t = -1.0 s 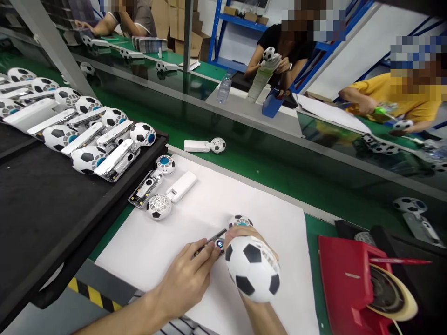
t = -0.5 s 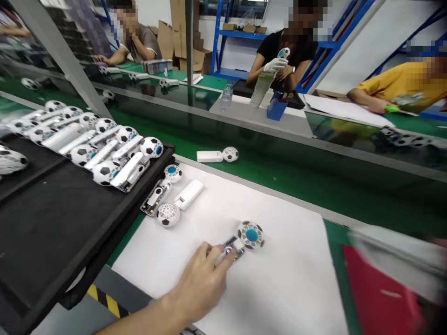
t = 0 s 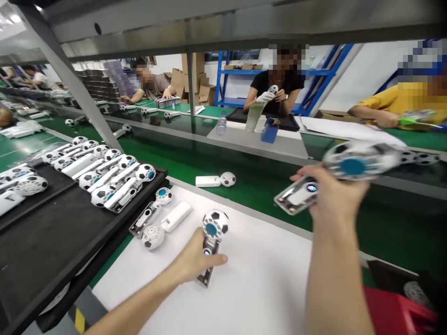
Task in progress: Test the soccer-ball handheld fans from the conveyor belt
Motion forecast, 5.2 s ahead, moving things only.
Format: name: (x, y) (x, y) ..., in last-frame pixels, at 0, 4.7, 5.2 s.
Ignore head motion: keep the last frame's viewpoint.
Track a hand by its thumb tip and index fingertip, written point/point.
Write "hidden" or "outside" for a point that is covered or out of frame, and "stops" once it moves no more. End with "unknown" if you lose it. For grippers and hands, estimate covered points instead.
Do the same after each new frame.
soccer-ball handheld fan: (335, 174) (441, 236) (441, 236)
soccer-ball handheld fan: (212, 244) (401, 238) (401, 238)

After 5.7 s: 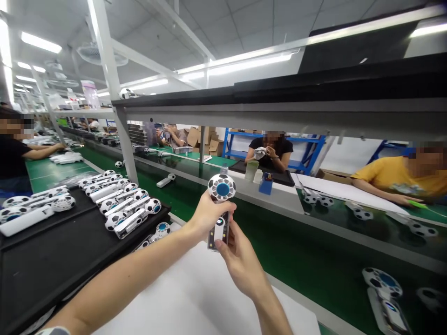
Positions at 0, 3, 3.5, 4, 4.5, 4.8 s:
soccer-ball handheld fan: (221, 212) hidden (309, 257) stops
small black pentagon pieces: hidden hidden hidden (167, 303) (159, 297) (156, 301)

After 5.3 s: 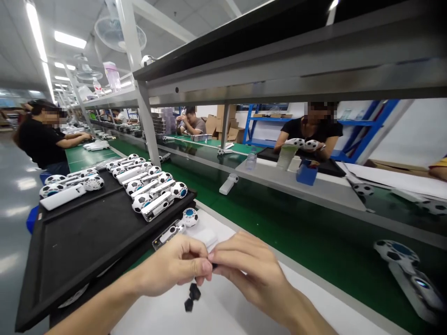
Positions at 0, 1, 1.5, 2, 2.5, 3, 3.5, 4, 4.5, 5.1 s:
soccer-ball handheld fan: (203, 238) (191, 247) (229, 241) (276, 218) (279, 203) (265, 211) (338, 207) (443, 216) (372, 202) (314, 211)
soccer-ball handheld fan: (228, 183) (228, 183) (228, 183) (228, 183) (228, 183) (228, 183) (266, 203) (265, 204) (247, 202) (251, 209)
left hand: (217, 261)/(207, 277) (178, 269)/(184, 244) (230, 261)/(235, 231) (285, 235)/(270, 209) (281, 221)/(267, 196) (274, 209)/(260, 192) (295, 194)/(285, 192) (312, 203)/(309, 205) (310, 237)/(301, 182) (273, 207)/(274, 189)
right hand: (217, 263)/(210, 261) (245, 232)/(240, 237) (232, 245)/(232, 252) (275, 220)/(273, 218) (271, 230)/(273, 199) (268, 221)/(280, 180) (351, 201)/(344, 195) outside (397, 225)/(376, 186) (305, 218)/(307, 184)

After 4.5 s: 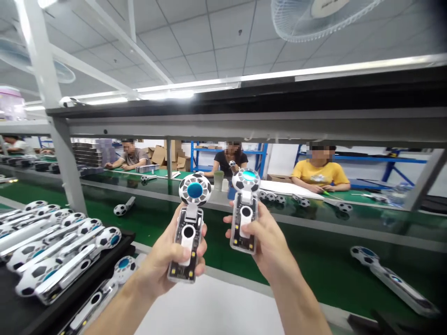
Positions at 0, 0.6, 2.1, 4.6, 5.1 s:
soccer-ball handheld fan: hidden (175, 198) (191, 198) hidden (236, 232)
soccer-ball handheld fan: (189, 228) (166, 211) (163, 200) (133, 209) (197, 222)
left hand: (197, 249)/(197, 208) (177, 232)/(183, 217) (181, 234)/(190, 218) (164, 209)/(158, 210) (210, 221)/(206, 218)
right hand: (242, 224)/(238, 201) (204, 234)/(212, 206) (210, 226)/(216, 206) unknown

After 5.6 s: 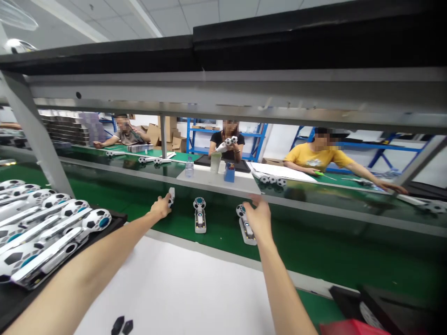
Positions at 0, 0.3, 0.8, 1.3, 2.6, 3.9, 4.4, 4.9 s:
soccer-ball handheld fan: (168, 199) (181, 217) (124, 225) (108, 203) hidden (218, 199) (224, 208) (225, 210)
soccer-ball handheld fan: (93, 268) (93, 268) (93, 268) (93, 268) hidden (159, 194) (165, 192) (163, 196)
left hand: (177, 205)/(174, 199) (182, 216)/(186, 208) (161, 225)/(166, 204) (148, 207)/(148, 191) unknown
right hand: (245, 201)/(249, 195) (210, 219)/(213, 195) (190, 258)/(176, 233) (196, 227)/(191, 205) (219, 223)/(217, 189) (245, 205)/(239, 205) unknown

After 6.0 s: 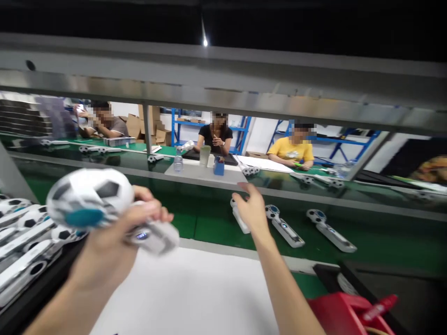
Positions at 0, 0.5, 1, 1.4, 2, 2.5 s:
soccer-ball handheld fan: (112, 212) (80, 206) (41, 198) (162, 245) (171, 267) (173, 267)
right hand: (236, 195)/(236, 187) (133, 325)/(112, 319) outside (197, 222)/(190, 228) (195, 222)/(183, 204) (197, 229)/(193, 196)

